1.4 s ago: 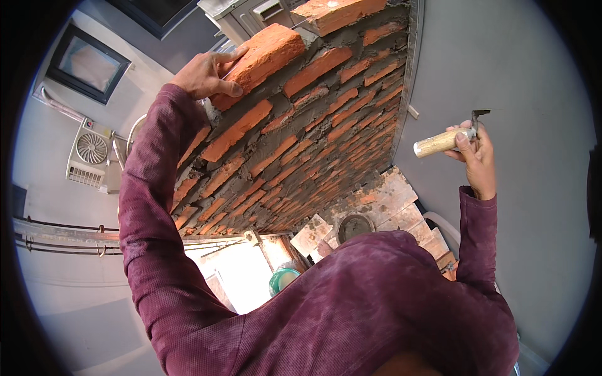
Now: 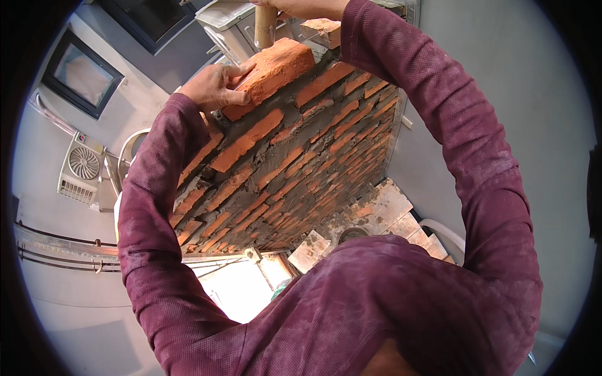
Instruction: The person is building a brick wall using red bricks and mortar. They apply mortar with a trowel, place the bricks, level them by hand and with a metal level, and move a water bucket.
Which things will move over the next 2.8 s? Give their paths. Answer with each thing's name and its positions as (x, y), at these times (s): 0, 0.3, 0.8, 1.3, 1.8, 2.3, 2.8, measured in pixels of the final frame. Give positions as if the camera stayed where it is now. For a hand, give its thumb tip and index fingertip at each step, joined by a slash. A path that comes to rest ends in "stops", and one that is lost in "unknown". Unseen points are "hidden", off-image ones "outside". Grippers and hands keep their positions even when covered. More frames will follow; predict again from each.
trowel with wooden handle: (266, 19) (271, 11) outside (319, 139) (276, 186) (402, 185) (410, 168)
red brick with white spot: (323, 31) (323, 31) (323, 31) (323, 31) (323, 31) (348, 21) (352, 23)
left hand: (247, 100)/(248, 70) (254, 98)/(251, 64) (247, 98)/(246, 72) (240, 87)/(247, 67) (261, 50)/(262, 37) (346, 19)/(334, 13) (332, 36)/(332, 11)
right hand: outside outside (249, 23)/(259, 14) (321, 149)/(314, 149) (283, 211)/(287, 203) (401, 207)/(405, 200) (413, 188)/(415, 182)

